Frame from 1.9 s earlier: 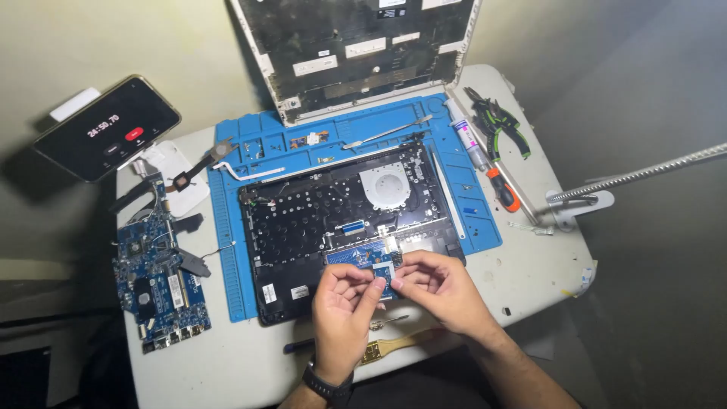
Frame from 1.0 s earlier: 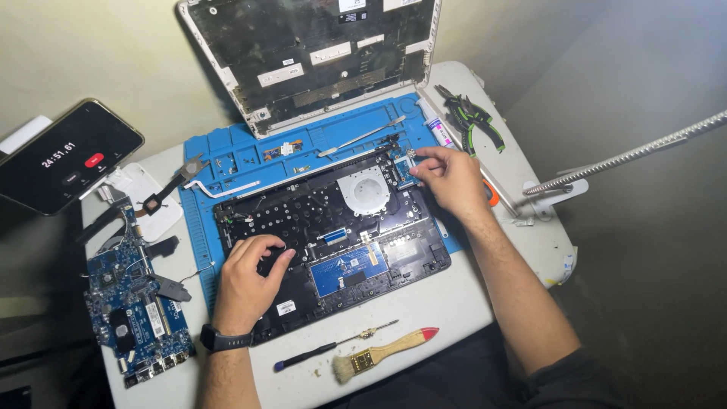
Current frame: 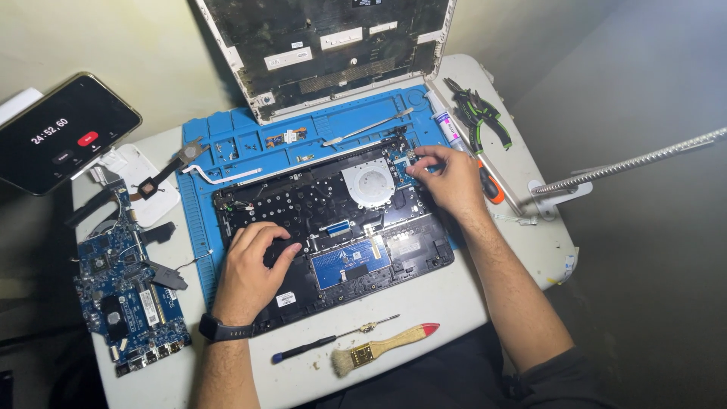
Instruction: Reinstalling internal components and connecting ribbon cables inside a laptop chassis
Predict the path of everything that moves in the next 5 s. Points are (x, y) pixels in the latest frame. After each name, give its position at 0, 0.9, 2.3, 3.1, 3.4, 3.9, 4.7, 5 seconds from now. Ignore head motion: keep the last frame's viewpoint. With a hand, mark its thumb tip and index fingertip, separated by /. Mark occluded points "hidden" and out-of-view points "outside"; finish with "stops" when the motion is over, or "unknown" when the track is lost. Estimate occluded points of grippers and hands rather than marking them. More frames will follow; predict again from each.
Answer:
right hand: (412, 172)/(416, 152) (410, 169)/(413, 152) (411, 185)/(408, 161) (409, 180)/(404, 157) (410, 183)/(402, 165) (430, 192)/(412, 163) (403, 184)/(395, 161) (405, 183)/(394, 164)

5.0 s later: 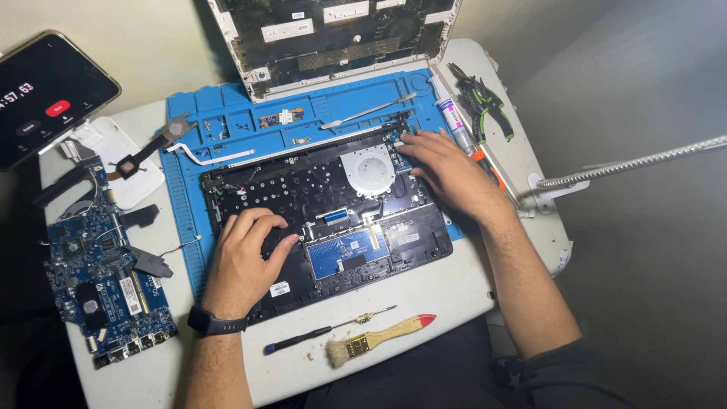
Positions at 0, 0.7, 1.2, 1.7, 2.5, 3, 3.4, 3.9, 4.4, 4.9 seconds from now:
left hand: (293, 235)/(285, 227) (293, 236)/(285, 227) (292, 236)/(286, 227) (304, 241)/(303, 228) (403, 200)/(403, 190) (403, 200)/(400, 197) (397, 195)/(397, 192) (414, 193)/(413, 193) (406, 208)/(405, 204) (396, 136)/(404, 108)
right hand: (406, 171)/(396, 151) (413, 171)/(396, 149) (408, 169)/(396, 150) (407, 172)/(402, 165) (415, 169)/(407, 159) (413, 168)/(406, 158) (414, 169)/(407, 158) (414, 173)/(408, 158) (418, 191)/(412, 159) (418, 194)/(412, 161)

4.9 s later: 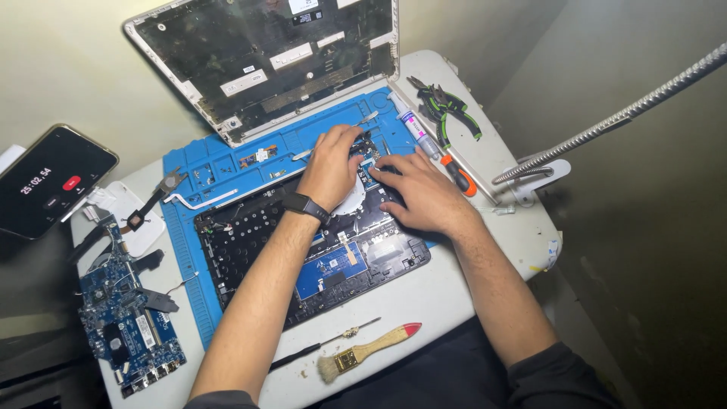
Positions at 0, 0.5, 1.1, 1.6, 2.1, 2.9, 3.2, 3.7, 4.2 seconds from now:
left hand: (359, 156)/(362, 129) (351, 150)/(361, 132) (348, 149)/(363, 135) (349, 151)/(366, 147) (353, 157)/(369, 156) (366, 157)/(371, 159) (364, 164)/(371, 162) (345, 170)/(364, 163) (284, 228)/(312, 214)

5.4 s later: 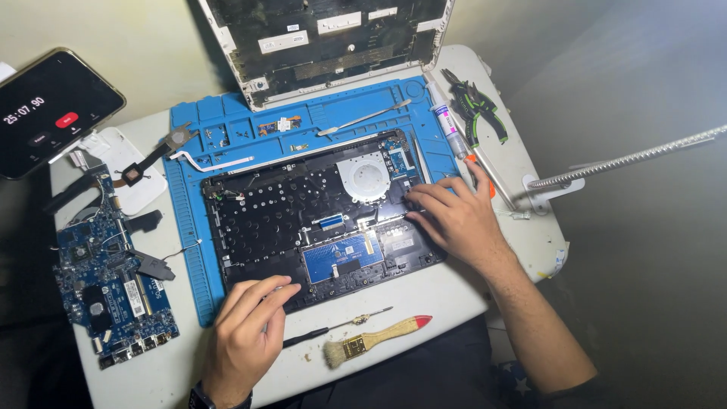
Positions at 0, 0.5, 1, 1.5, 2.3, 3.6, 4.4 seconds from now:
black precision screwdriver with blue cap: (327, 329) (327, 329) (327, 329) (327, 329) (308, 253) (87, 215) (100, 211)
left hand: (270, 297)/(297, 287) (270, 301)/(293, 291) (301, 315)/(308, 305) (297, 359)/(289, 350) (269, 272)/(264, 266) (31, 243)/(34, 245) (46, 235)/(43, 235)
right hand: (408, 213)/(408, 195) (437, 196)/(418, 177) (431, 202)/(406, 175) (410, 256)/(400, 246) (376, 247)/(366, 236) (232, 154)/(228, 156) (215, 152)/(216, 152)

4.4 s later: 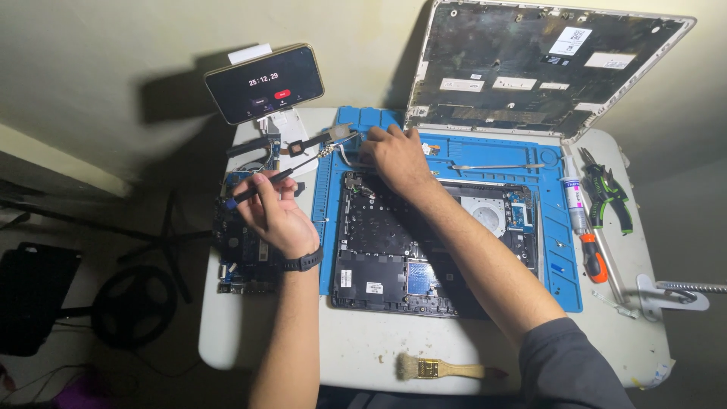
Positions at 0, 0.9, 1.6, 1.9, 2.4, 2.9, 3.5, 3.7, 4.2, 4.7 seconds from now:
black precision screwdriver with blue cap: (290, 172) (304, 173) (383, 219) (407, 238) (409, 235) (409, 230) (405, 202) (464, 202) (566, 158) (558, 158)
left hand: (257, 176)/(254, 175) (269, 176)/(268, 175) (349, 203)/(353, 208) (382, 233)/(376, 233) (387, 232)/(380, 230) (394, 228)/(387, 226) (391, 197)/(387, 198) (471, 190)/(467, 193) (605, 155)/(587, 156) (592, 153)/(576, 154)
right hand: (369, 155)/(369, 154) (398, 163)/(405, 157) (511, 235)/(526, 211) (511, 237)/(511, 218) (495, 237)/(505, 227) (489, 231)/(501, 223) (607, 195)/(622, 180) (600, 201)/(607, 189) (559, 219)/(540, 194) (555, 217)/(535, 194)

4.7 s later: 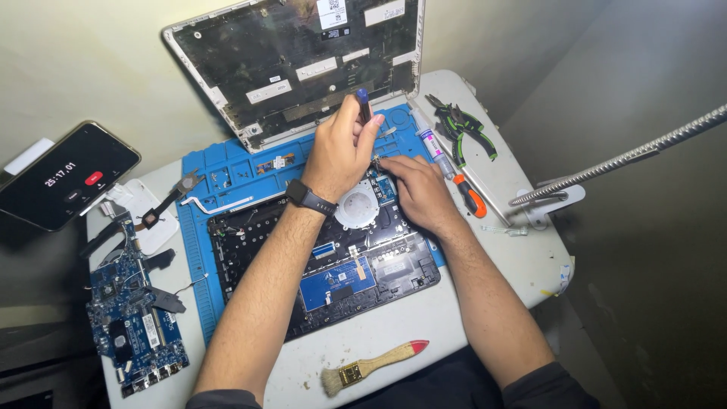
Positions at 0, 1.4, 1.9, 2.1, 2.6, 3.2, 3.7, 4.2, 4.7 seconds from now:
black precision screwdriver with blue cap: (369, 128) (375, 154) (374, 153) (376, 154) hidden hidden hidden (345, 110) (102, 215)
left hand: (377, 117)/(369, 122) (384, 126)/(374, 113) (380, 117)/(371, 120) (389, 135)/(368, 124) (384, 124)/(380, 122) (387, 127)/(376, 119) (387, 136)/(381, 129) (345, 108)/(317, 114) (78, 251)/(115, 254)
right hand: (405, 179)/(379, 166) (385, 179)/(390, 171) (385, 180)/(391, 172) (384, 180)/(391, 173) (385, 180)/(392, 174) (386, 181)/(392, 173) (386, 181)/(391, 175) (384, 179)/(387, 169) (390, 188)/(379, 182)

